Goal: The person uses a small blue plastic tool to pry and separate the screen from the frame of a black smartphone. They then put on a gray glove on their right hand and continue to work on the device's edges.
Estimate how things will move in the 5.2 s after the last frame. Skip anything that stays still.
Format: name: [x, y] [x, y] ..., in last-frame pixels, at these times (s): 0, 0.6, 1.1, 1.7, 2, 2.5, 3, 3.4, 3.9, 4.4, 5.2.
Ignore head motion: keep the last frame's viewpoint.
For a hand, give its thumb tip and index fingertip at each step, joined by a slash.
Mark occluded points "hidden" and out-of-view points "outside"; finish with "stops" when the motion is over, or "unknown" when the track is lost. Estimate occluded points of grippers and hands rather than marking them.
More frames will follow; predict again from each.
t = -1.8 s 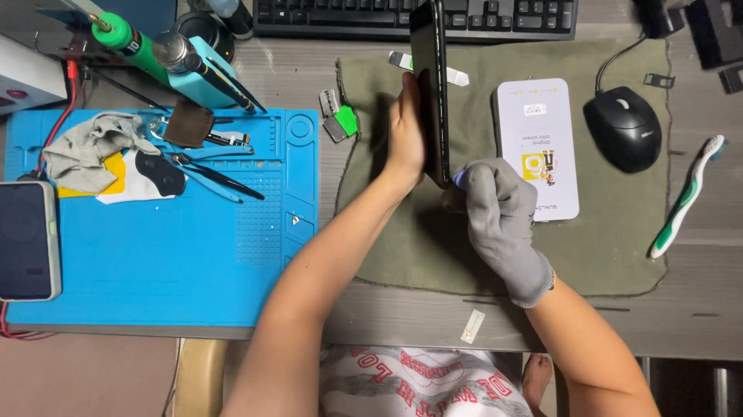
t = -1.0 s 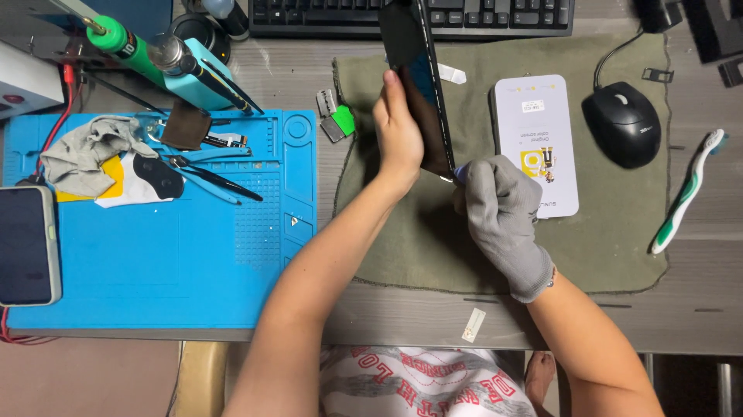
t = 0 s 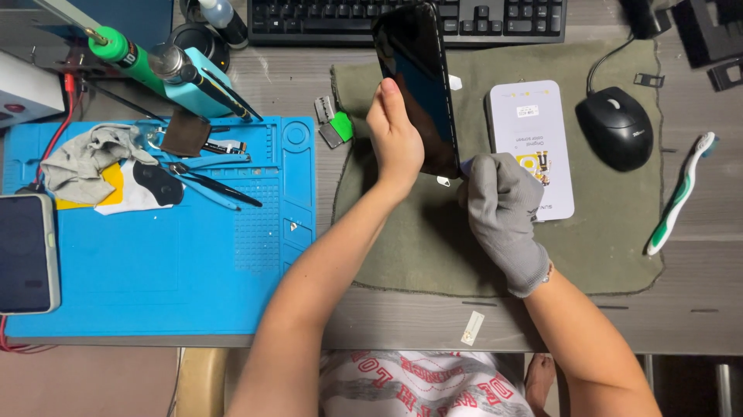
black smartphone with cracked screen: [420, 88] [421, 89] [430, 90] [425, 91] [418, 86] [415, 86] [423, 79] [400, 65] [455, 160] [432, 177] [429, 173]
small blue plastic pry tool: [467, 168] hidden hidden [464, 168] [457, 169] [464, 169] [465, 169] [466, 168] [510, 158] [494, 140] [464, 132]
left hand: [385, 87]/[397, 115] [387, 83]/[396, 117] [397, 77]/[399, 110] [390, 84]/[400, 116] [383, 84]/[399, 115] [377, 84]/[394, 113] [382, 79]/[398, 111] [395, 94]/[374, 86] [434, 164]/[464, 157] [428, 98]/[449, 141] [423, 98]/[428, 144]
right hand: [474, 182]/[482, 200] [459, 173]/[457, 184] [458, 170]/[458, 188] [459, 175]/[460, 186] [468, 179]/[463, 184] [456, 187]/[460, 190] [455, 163]/[448, 171] [475, 155]/[458, 171] [507, 143]/[502, 159] [514, 123]/[487, 145] [473, 115]/[458, 136]

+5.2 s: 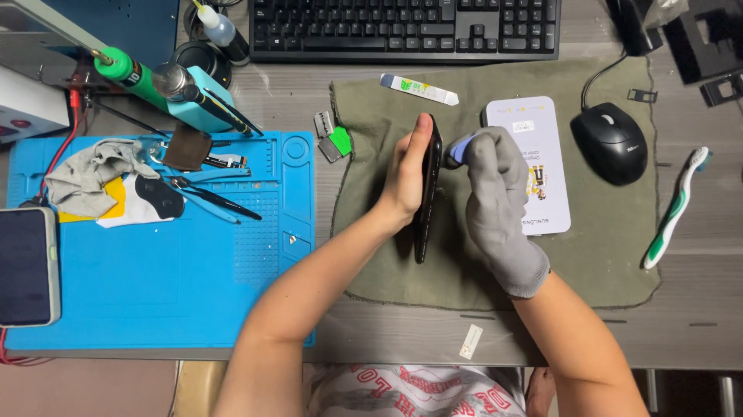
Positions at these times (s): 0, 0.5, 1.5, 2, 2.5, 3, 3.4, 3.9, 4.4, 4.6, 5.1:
black smartphone with cracked screen: [427, 188] [386, 140] [417, 144] [420, 157] [401, 131] [466, 194] [429, 183] [411, 159] [447, 159] stops
small blue plastic pry tool: [461, 149] [471, 174] [439, 190] [430, 195] [420, 200] [462, 178] [507, 155] [466, 201] [470, 171] stops
left hand: [421, 115]/[426, 159] [319, 123]/[370, 103] [412, 111]/[396, 94] [397, 100]/[389, 113] [324, 84]/[356, 80] [443, 154]/[486, 182] [417, 125]/[450, 168] [368, 141]/[405, 135] [426, 169]/[455, 111] [429, 183]/[460, 100] [425, 146]/[423, 84]
right hand: [469, 133]/[455, 153] [482, 163]/[470, 187] [437, 183]/[430, 185] [449, 171]/[438, 176] [426, 197]/[417, 193] [510, 184]/[506, 195] [520, 143]/[498, 155] [463, 189]/[440, 213] [482, 161]/[466, 171] [480, 161]/[463, 183] [483, 161]/[464, 186]

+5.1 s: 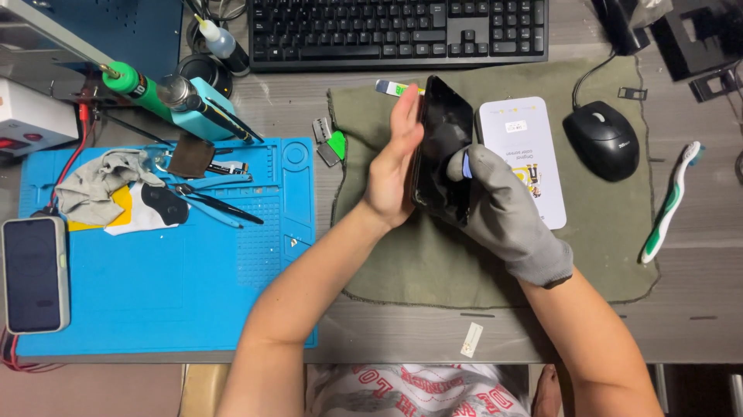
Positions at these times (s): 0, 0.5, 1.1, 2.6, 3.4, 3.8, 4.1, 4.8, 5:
black smartphone with cracked screen: [442, 151] [457, 213] [448, 155] [418, 165] [420, 169] [421, 172] [423, 175] [429, 185] [430, 184]
small blue plastic pry tool: [467, 166] [468, 223] [462, 167] [482, 159] stops
left hand: [417, 141]/[415, 83] [460, 225]/[431, 174] [438, 130]/[414, 157] [423, 136]/[401, 154] [429, 149]/[407, 157] [434, 151]/[410, 158] [443, 154]/[416, 157] [458, 159]/[425, 165] [460, 157]/[426, 165]
right hand: [474, 155]/[457, 179] [463, 213]/[492, 216] [458, 162]/[461, 182] [488, 152]/[480, 193] [482, 152]/[477, 176] [481, 155]/[475, 183] [484, 159]/[473, 188] [485, 149]/[478, 187] [479, 159]/[476, 187]

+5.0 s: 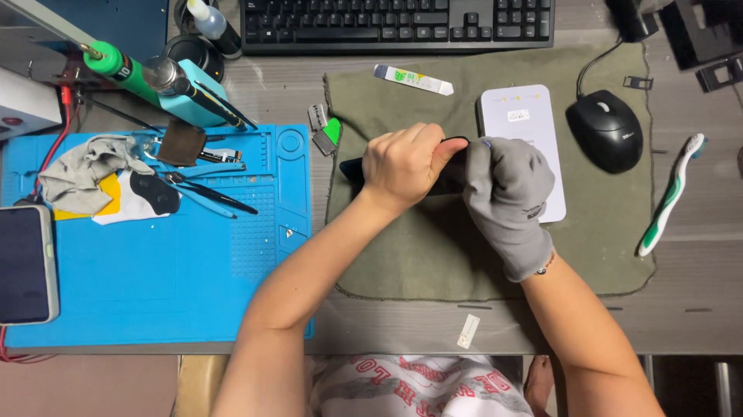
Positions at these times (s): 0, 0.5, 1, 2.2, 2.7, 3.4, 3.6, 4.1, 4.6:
black smartphone with cracked screen: [432, 174] [431, 177] [429, 172] [425, 172] [396, 164] [396, 174] [397, 176] [400, 173] [411, 178]
small blue plastic pry tool: [485, 142] [472, 150] [483, 150] [477, 137] [465, 171] [460, 174] [460, 167] [460, 168] [475, 157]
left hand: [464, 146]/[428, 154] [459, 149]/[427, 157] [454, 144]/[422, 154] [443, 135]/[415, 151] [406, 127]/[393, 145] [424, 144]/[398, 151] [432, 150]/[400, 152] [431, 145]/[399, 151] [440, 143]/[411, 155]
right hand: [483, 148]/[480, 178] [488, 139]/[478, 160] [481, 157]/[475, 179] [474, 137]/[473, 172] [471, 164]/[465, 190] [467, 179]/[476, 190] [465, 172]/[451, 171] [460, 169]/[478, 207] [480, 154]/[465, 169]

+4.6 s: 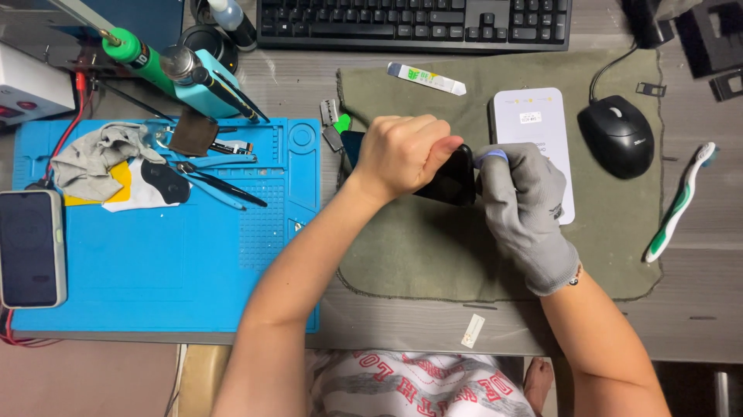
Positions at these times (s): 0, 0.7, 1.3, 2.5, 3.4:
black smartphone with cracked screen: [427, 174] [433, 170] [444, 168] [431, 160] [416, 151]
small blue plastic pry tool: [492, 155] [498, 157] [510, 154] [521, 139] [497, 152]
left hand: [459, 140]/[428, 151] [456, 135]/[428, 152] [438, 147]/[438, 151] [393, 99]/[394, 116] [364, 101]/[367, 98]
right hand: [497, 153]/[481, 167] [503, 153]/[484, 165] [521, 155]/[501, 165] [523, 149]/[523, 174] [500, 163]/[525, 188]

